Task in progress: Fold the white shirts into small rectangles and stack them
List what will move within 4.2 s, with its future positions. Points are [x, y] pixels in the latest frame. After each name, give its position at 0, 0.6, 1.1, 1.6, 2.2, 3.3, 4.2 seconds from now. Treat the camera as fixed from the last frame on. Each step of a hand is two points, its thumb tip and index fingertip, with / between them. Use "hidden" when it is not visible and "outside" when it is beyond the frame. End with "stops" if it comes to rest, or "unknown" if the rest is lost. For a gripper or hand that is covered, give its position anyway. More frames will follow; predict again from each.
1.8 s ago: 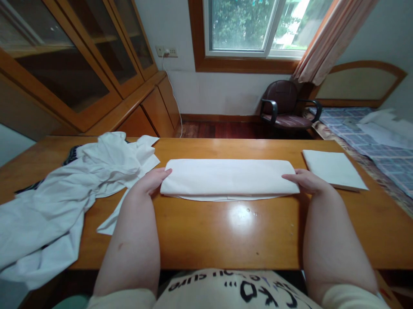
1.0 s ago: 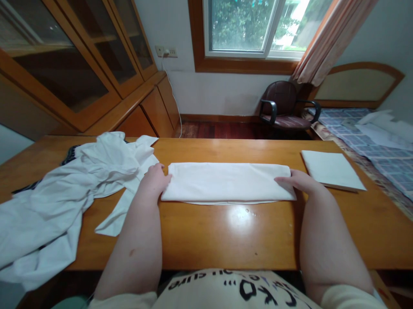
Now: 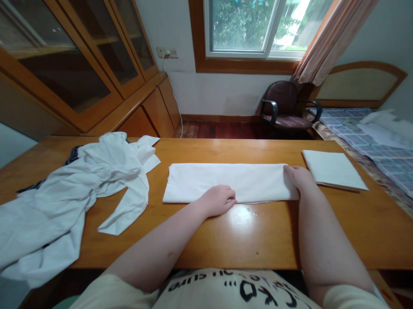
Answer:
left hand: [234, 201]/[233, 203] [234, 200]/[238, 189] [236, 189]/[231, 177] [226, 177]/[221, 164] unknown
right hand: [286, 165]/[287, 170] [240, 177]/[243, 165] [262, 171]/[271, 162] unknown

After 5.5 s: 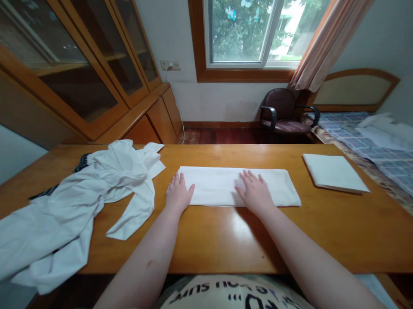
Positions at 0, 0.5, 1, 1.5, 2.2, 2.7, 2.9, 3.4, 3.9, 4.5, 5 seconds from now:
folded white shirt: [234, 186] [234, 186] [232, 183] [229, 181] [228, 179] [240, 177] [244, 176] [242, 178] [237, 178] [238, 184] [240, 186]
left hand: [192, 184]/[181, 174] [183, 182]/[176, 179] [182, 182]/[178, 180] [183, 181]/[184, 176] [184, 172]/[192, 167] [220, 166]/[217, 160] [237, 170]/[230, 165] [207, 162]/[206, 156] [212, 183]/[209, 186] [219, 203]/[218, 191] [230, 200]/[231, 185]
right hand: [237, 186]/[239, 174] [208, 204]/[210, 185] [209, 203]/[211, 187] [203, 215]/[207, 191] [206, 216]/[201, 197] [242, 177]/[226, 171] [250, 174]/[229, 168] [234, 180]/[236, 174] [238, 174]/[239, 175] [247, 176]/[250, 177] [250, 178]/[250, 179]

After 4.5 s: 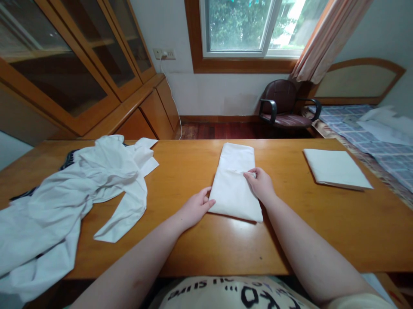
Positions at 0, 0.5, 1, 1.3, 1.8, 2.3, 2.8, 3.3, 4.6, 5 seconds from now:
folded white shirt: [236, 182] [238, 184] [237, 184] [237, 184] [237, 185] [237, 186] [237, 186] [237, 186] [231, 176] [232, 171]
left hand: [216, 202]/[215, 190] [227, 200]/[229, 183] [240, 210]/[238, 182] [241, 210]/[237, 181] [220, 181]/[220, 172] [218, 179]/[220, 174] [235, 198]/[233, 179] [214, 187]/[223, 175] [215, 178]/[215, 177] [220, 181]/[216, 173]
right hand: [246, 173]/[248, 174] [248, 175]/[248, 176] [256, 168]/[251, 164] [239, 200]/[239, 183] [249, 181]/[250, 175] [249, 176]/[250, 181] [235, 190]/[231, 177] [245, 182]/[244, 170] [245, 188]/[241, 180] [244, 180]/[244, 186]

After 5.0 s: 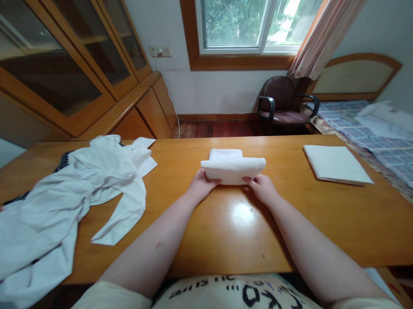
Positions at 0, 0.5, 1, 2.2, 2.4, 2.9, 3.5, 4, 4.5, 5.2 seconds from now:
folded white shirt: [232, 169] [232, 165] [229, 172] [233, 197] [233, 198] [232, 199] [231, 199] [231, 193] stops
left hand: [219, 179]/[215, 172] [214, 174]/[214, 170] [213, 173]/[209, 165] [215, 175]/[216, 177] [217, 178]/[218, 173] [245, 210]/[235, 179] [242, 206]/[223, 176] [239, 199]/[232, 177] [242, 205]/[229, 179] [211, 178]/[205, 178]
right hand: [244, 178]/[244, 184] [245, 173]/[245, 181] [241, 177]/[249, 188] [243, 179]/[247, 188] [247, 177]/[248, 183] [234, 189]/[230, 175] [237, 188]/[234, 174] [241, 181]/[235, 169] unknown

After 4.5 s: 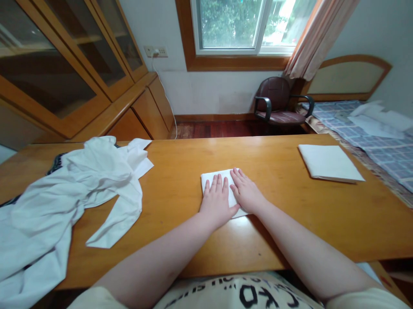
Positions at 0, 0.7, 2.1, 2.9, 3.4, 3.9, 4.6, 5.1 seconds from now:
folded white shirt: [226, 194] [226, 194] [226, 196] [226, 185] stops
left hand: [238, 205]/[226, 179] [208, 179]/[202, 178] [204, 168]/[209, 170] [211, 176]/[222, 179] [218, 180]/[217, 173] [221, 185]/[215, 170] [232, 196]/[220, 171] [219, 180]/[215, 166]

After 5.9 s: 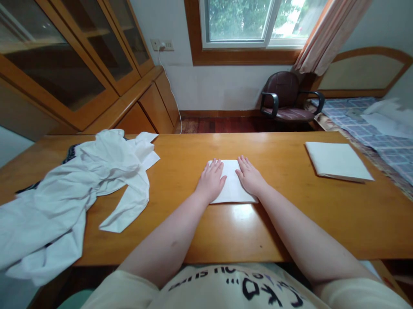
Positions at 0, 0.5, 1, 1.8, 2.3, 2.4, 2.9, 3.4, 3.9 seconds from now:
folded white shirt: [231, 180] [231, 180] [231, 180] [230, 181] [230, 180] [230, 179] [229, 177] [221, 164] [227, 183]
left hand: [228, 177]/[226, 164] [240, 193]/[233, 169] [238, 192]/[229, 170] [209, 165]/[212, 162] [215, 173]/[227, 172] [213, 172]/[226, 171] [216, 168]/[219, 162] [207, 162]/[208, 156] [212, 168]/[217, 165]
right hand: [237, 170]/[239, 159] [237, 170]/[238, 159] [236, 172]/[237, 160] [235, 172]/[238, 158] [242, 168]/[238, 159] [243, 168]/[234, 168] [243, 167]/[234, 170] [244, 164]/[234, 159] [241, 172]/[233, 169]

